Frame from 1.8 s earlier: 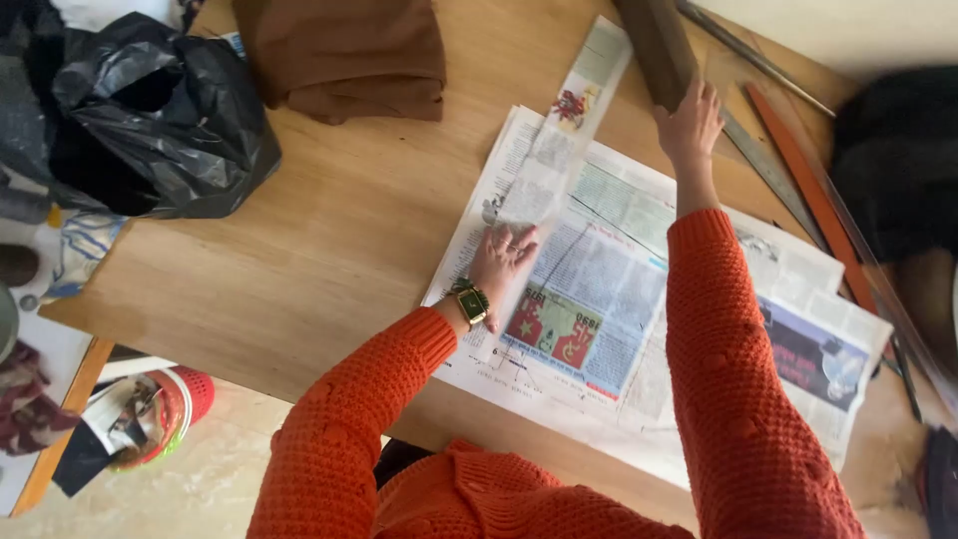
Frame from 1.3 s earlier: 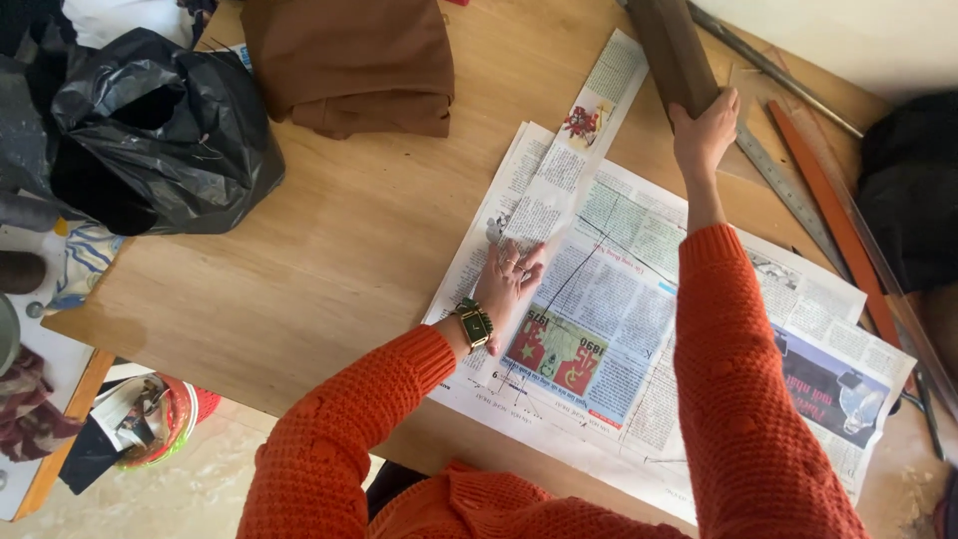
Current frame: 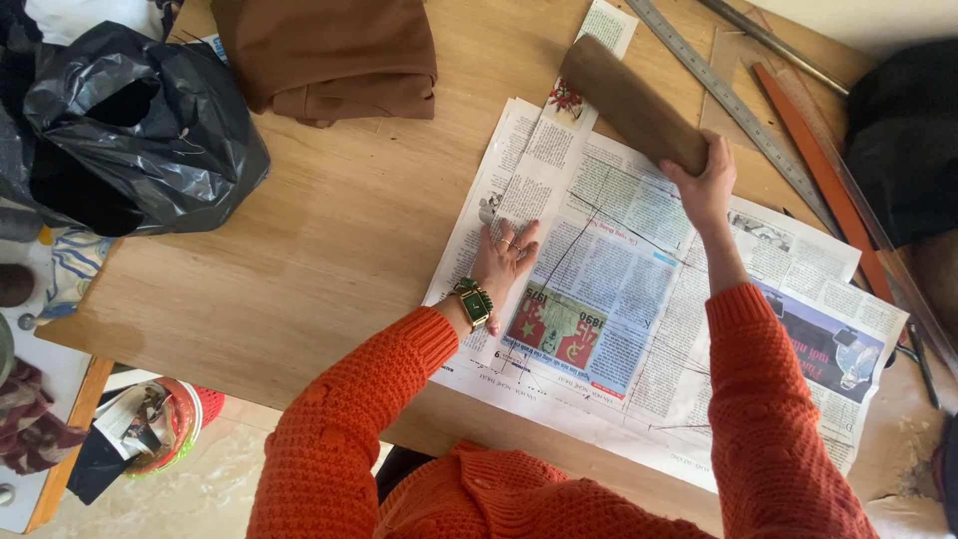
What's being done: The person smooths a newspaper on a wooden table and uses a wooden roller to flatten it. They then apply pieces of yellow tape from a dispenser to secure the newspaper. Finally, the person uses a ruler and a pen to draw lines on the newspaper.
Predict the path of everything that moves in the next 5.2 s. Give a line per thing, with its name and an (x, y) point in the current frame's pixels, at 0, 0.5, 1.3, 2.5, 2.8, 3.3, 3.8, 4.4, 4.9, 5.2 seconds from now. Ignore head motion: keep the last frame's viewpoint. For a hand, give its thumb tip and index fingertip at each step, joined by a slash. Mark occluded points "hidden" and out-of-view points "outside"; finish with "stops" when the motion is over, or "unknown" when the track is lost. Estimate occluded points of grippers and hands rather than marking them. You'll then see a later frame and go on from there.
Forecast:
brown wooden block: (635, 106) (705, 55) (733, 102) stops
left hand: (486, 277)/(535, 249) (489, 277)/(533, 250) (494, 340)/(537, 243) (490, 342)/(539, 246) (493, 344)/(538, 245) (493, 344)/(540, 245) (491, 346)/(541, 247) (496, 336)/(543, 243) (493, 341)/(539, 246) (488, 344)/(536, 250)
right hand: (662, 164)/(696, 133) (702, 110)/(745, 100) (586, 226)/(608, 192) (584, 232)/(608, 194) (586, 231)/(609, 195) (585, 232)/(610, 194) (585, 234)/(609, 196) (561, 307)/(579, 267) (551, 316)/(574, 277) (621, 223)/(654, 189)

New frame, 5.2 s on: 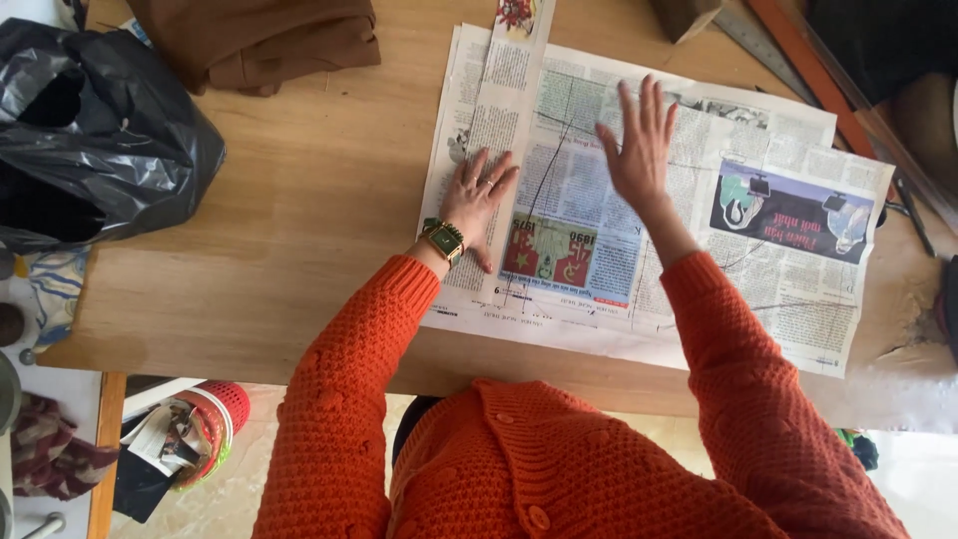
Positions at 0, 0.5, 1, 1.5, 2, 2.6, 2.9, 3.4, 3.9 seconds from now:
brown wooden block: (684, 13) (684, 13) (684, 13) (684, 13) (684, 13) outside outside outside (516, 18)
right hand: (594, 122)/(621, 78) (547, 153)/(559, 109) (548, 151)/(558, 108) (547, 152)/(559, 109) (643, 22)/outside (624, 2)/outside (548, 63)/(571, 19) (523, 25)/outside outside

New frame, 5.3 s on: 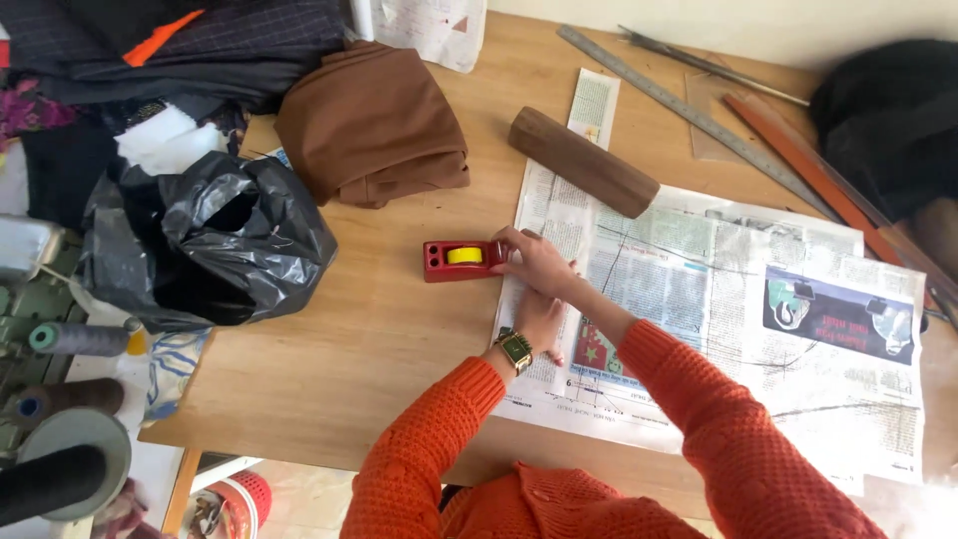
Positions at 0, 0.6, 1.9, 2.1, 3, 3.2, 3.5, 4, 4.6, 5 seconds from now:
yellow tape roll: (464, 255) (464, 254) (464, 254) (469, 253) (518, 265) (527, 273) (534, 280) stops
left hand: (556, 368)/(556, 305) (542, 364)/(552, 340) (514, 321)/(517, 307) (475, 283)/(466, 245) (502, 266)/(518, 252) (525, 267)/(530, 258) (516, 264)/(531, 264) (517, 266)/(527, 260) (530, 278)/(533, 255) (529, 279)/(530, 252)
right hand: (492, 273)/(493, 241) (604, 317)/(612, 291) (623, 349)/(637, 325) (551, 312)/(553, 284) (518, 287)/(526, 250) (527, 299)/(536, 261) (540, 299)/(541, 269) (548, 293)/(552, 274) stops

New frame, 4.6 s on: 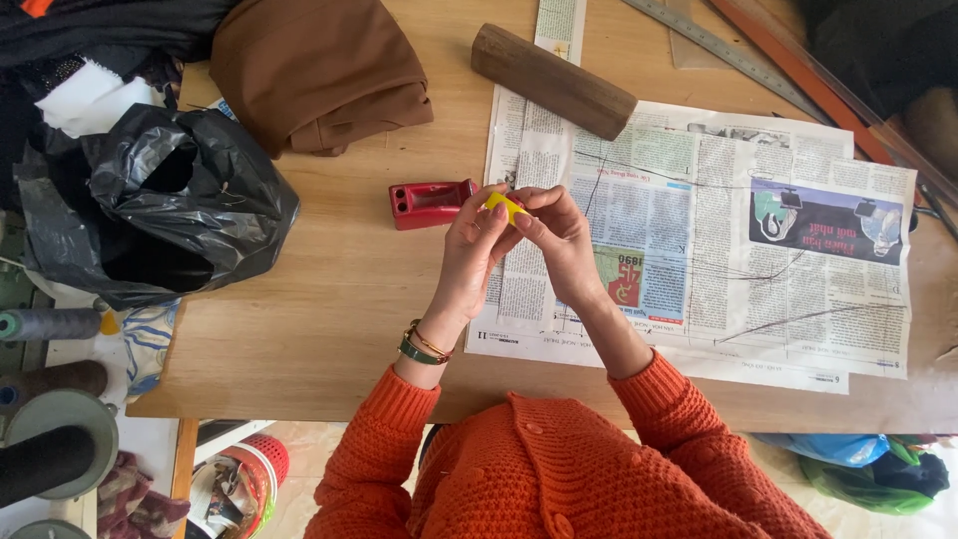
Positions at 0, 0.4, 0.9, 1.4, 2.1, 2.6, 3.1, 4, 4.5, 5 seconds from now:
yellow tape roll: (504, 207) (503, 209) (511, 206) (499, 200) (499, 216) (485, 213) (484, 221) (484, 232) (438, 215) (437, 192)
left hand: (496, 207)/(500, 183) (495, 208)/(496, 181) (502, 209)/(500, 177) (480, 200)/(484, 180) (486, 194)/(494, 204) (464, 189)/(475, 202) (467, 198)/(477, 213) (496, 240)/(473, 225) (444, 230)/(435, 211) (453, 208)/(433, 181)
right hand: (516, 217)/(525, 204) (522, 216)/(522, 201) (541, 202)/(530, 198) (531, 205)/(521, 189) (521, 206)/(527, 211) (535, 205)/(531, 162) (498, 211)/(496, 207) (489, 202)/(496, 204) (523, 165)/(523, 173) (506, 171)/(519, 174)

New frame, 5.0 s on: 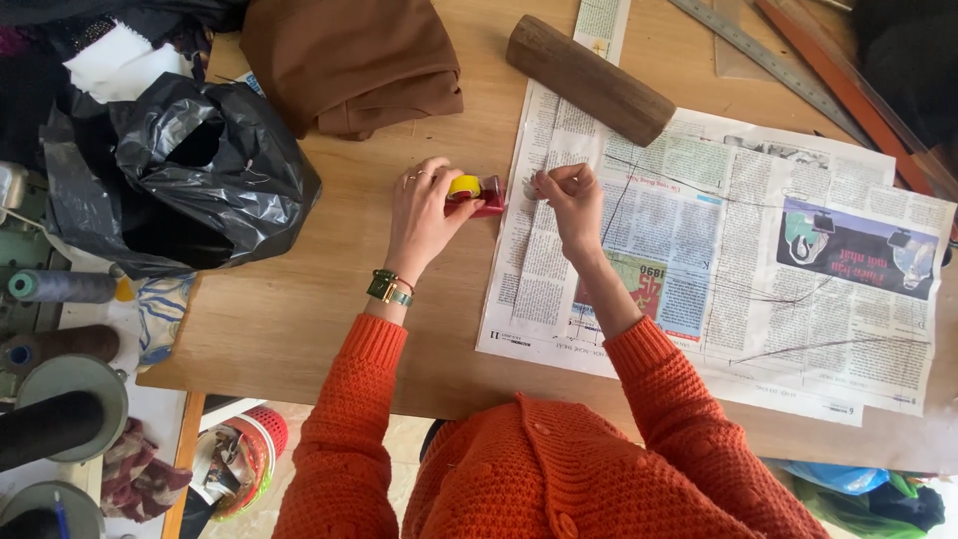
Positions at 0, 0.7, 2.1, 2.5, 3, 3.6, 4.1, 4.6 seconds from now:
red tape dispenser: (467, 201) (445, 207) (454, 207) (454, 208) (440, 210) stops
yellow tape roll: (463, 187) (444, 195) stops
left hand: (478, 205)/(460, 177) (441, 211)/(430, 183) (462, 205)/(467, 191) (475, 215)/(465, 171) (559, 296)/(571, 284) (557, 319)/(568, 291) (564, 319)/(569, 292) (565, 304)/(576, 264)
right hand: (537, 173)/(549, 176) (508, 182)/(519, 181) (491, 237)/(503, 240) (547, 271)/(557, 280) (667, 310)/(677, 316) (612, 354)/(618, 344) (668, 239)/(742, 181) (602, 129)/(637, 46)

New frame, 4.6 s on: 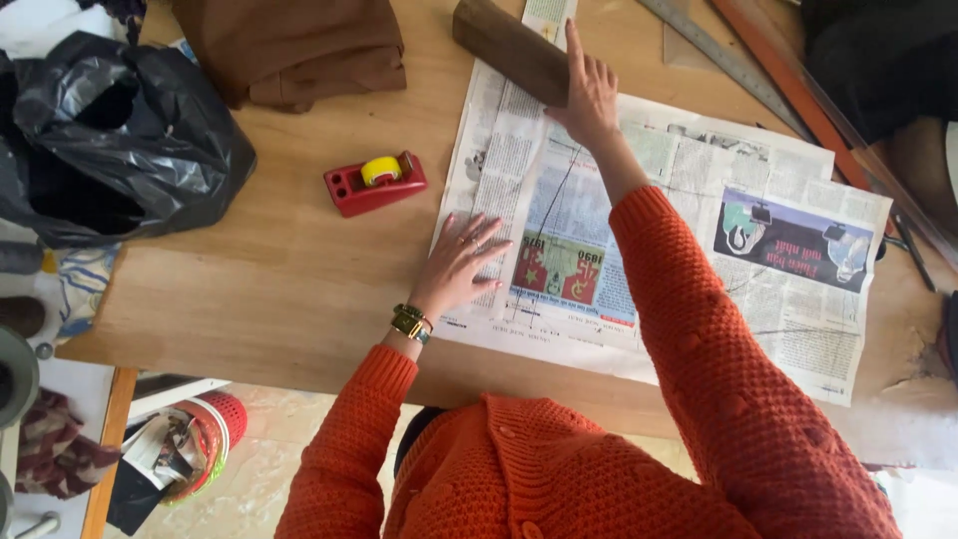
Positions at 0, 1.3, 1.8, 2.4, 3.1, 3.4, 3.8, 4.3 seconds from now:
brown wooden block: (519, 54) (645, 189) (645, 188) (644, 188) (645, 190) (644, 189) (645, 189) (596, 134)
right hand: (548, 109)/(574, 22) (645, 250)/(715, 211) (644, 250)/(714, 213) (643, 249)/(714, 214) (644, 249)/(715, 214) (644, 249)/(714, 214) (644, 250)/(717, 214) (608, 192)/(670, 138)

